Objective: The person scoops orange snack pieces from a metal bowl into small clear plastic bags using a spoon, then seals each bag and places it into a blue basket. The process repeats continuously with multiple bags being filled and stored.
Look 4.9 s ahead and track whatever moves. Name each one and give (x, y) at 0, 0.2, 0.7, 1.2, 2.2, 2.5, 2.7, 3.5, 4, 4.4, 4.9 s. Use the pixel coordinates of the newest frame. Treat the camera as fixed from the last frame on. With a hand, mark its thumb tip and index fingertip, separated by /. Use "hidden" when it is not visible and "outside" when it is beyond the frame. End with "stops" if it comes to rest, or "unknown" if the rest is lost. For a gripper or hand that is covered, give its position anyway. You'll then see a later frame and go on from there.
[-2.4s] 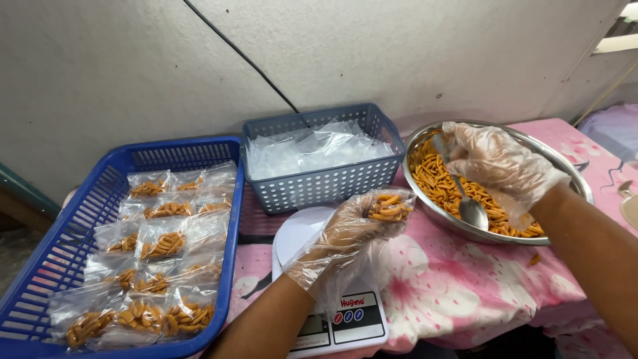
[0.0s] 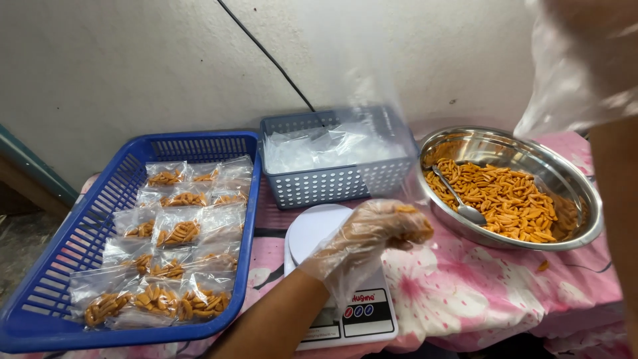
clear plastic snack bag: (407, 219) (391, 207) (379, 212) (387, 264) (406, 253) (396, 232) (402, 228) (385, 195) (387, 186) (392, 193) (407, 182)
left hand: (419, 222)/(418, 224) (400, 193)/(408, 206) (359, 155)/(351, 154) (319, 143)/(319, 140) (339, 152)/(332, 150) (384, 175)/(368, 158) (404, 210)/(401, 207) (362, 178)/(336, 138) (379, 186)/(378, 162) (378, 183)/(379, 184) (373, 182)/(388, 161)
right hand: (456, 41)/(472, 45) (411, 139)/(409, 115) (386, 185)/(383, 194) (387, 262)/(385, 264) (385, 217)/(384, 233) (393, 181)/(385, 191) (407, 168)/(391, 166) (396, 184)/(400, 149) (399, 178)/(401, 161) (396, 180)/(398, 154) (417, 168)/(417, 167)

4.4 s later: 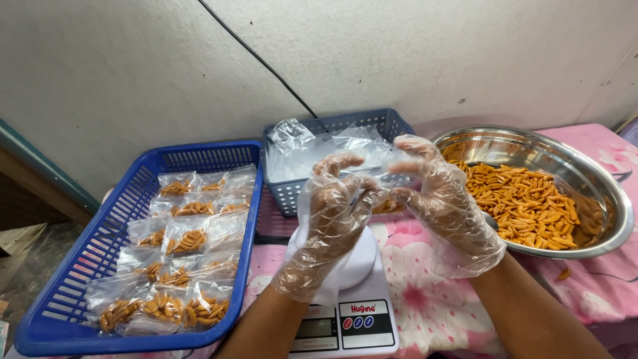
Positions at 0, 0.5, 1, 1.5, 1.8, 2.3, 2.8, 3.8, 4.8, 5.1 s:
clear plastic snack bag: (386, 197) (401, 186) (389, 219) (388, 206) (386, 200) (381, 199) (379, 194) (383, 226) (385, 199) (380, 197)
left hand: (372, 188)/(373, 188) (366, 186)/(384, 165) (364, 178)/(376, 161) (377, 189)/(376, 163) (372, 190)/(362, 157) (365, 185)/(363, 153) (362, 192)/(363, 178) (359, 182)/(375, 165) (374, 188)/(363, 148) (372, 182)/(361, 143)
right hand: (389, 184)/(391, 158) (410, 171)/(411, 170) (390, 207)/(384, 206) (392, 187)/(385, 181) (394, 177)/(400, 160) (393, 190)/(399, 147) (389, 192)/(389, 181) (378, 215)/(378, 221) (388, 189)/(395, 164) (390, 191)/(401, 146)

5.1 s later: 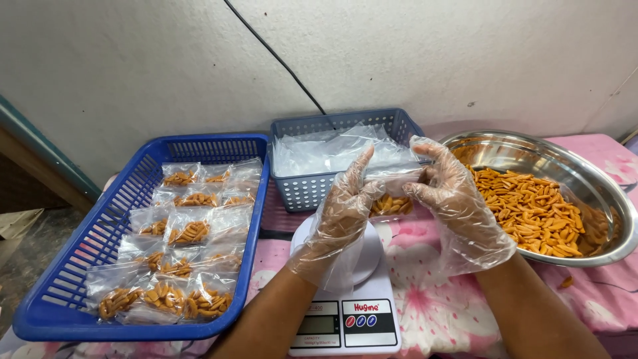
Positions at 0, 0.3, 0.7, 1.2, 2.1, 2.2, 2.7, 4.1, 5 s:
clear plastic snack bag: (391, 196) (392, 193) (393, 187) (397, 191) (249, 191) (218, 208) (165, 264) hidden (178, 258)
left hand: (385, 181)/(375, 141) (380, 188)/(376, 169) (381, 182)/(377, 183) (397, 189)/(386, 166) (245, 200)/(242, 167) (205, 214)/(205, 180) (146, 274)/(167, 236) (242, 179)/(254, 167) (397, 107)/(404, 115)
right hand: (401, 192)/(414, 147) (402, 183)/(401, 162) (405, 177)/(409, 177) (417, 172)/(415, 176) (397, 185)/(398, 175) (395, 187)/(395, 178) (383, 197)/(380, 188) (371, 210)/(365, 205) (405, 176)/(438, 132)

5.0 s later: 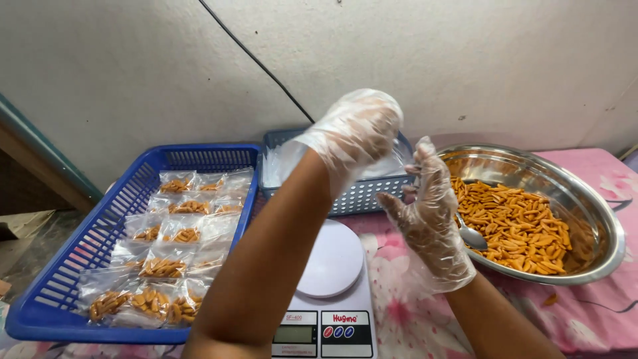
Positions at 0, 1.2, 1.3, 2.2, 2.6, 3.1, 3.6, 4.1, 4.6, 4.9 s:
metal spoon: (465, 229) (465, 229) (465, 229) (465, 229) (442, 195) (527, 164) (513, 207) (513, 187) (471, 164) (464, 162)
clear plastic snack bag: (395, 160) (369, 141) (372, 145) (396, 203) (407, 216) (405, 216) (404, 216) (405, 224) stops
left hand: (380, 122)/(388, 129) (359, 136)/(360, 119) (366, 137)/(371, 124) (397, 205)/(397, 201) (410, 218)/(404, 216) (405, 217)/(403, 215) (406, 217)/(406, 216) (408, 220)/(407, 222) stops
right hand: (378, 192)/(415, 148) (381, 190)/(380, 196) (376, 191)/(378, 193) (456, 183)/(443, 149) (450, 189)/(453, 182) (542, 137)/(536, 143) (509, 193)/(507, 203) (520, 166)/(516, 171) (483, 133)/(479, 143) (478, 130)/(477, 136)

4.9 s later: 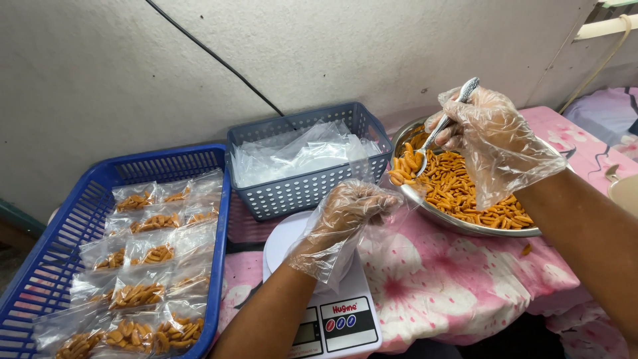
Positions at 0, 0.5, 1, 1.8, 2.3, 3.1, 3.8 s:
metal spoon: (435, 134) (431, 134) (432, 131) (486, 172) (476, 146) (464, 109) hidden
left hand: (395, 198)/(395, 203) (395, 201)/(399, 197) (397, 214)/(400, 189) (396, 211)/(396, 183) (397, 214)/(399, 188) (384, 214)/(395, 179) (393, 210)/(393, 197)
right hand: (445, 101)/(444, 107) (438, 107)/(439, 105) (448, 101)/(454, 99) (487, 139)/(484, 158) (492, 122)/(479, 135) (474, 78)/(470, 74) (396, 182)/(389, 179)

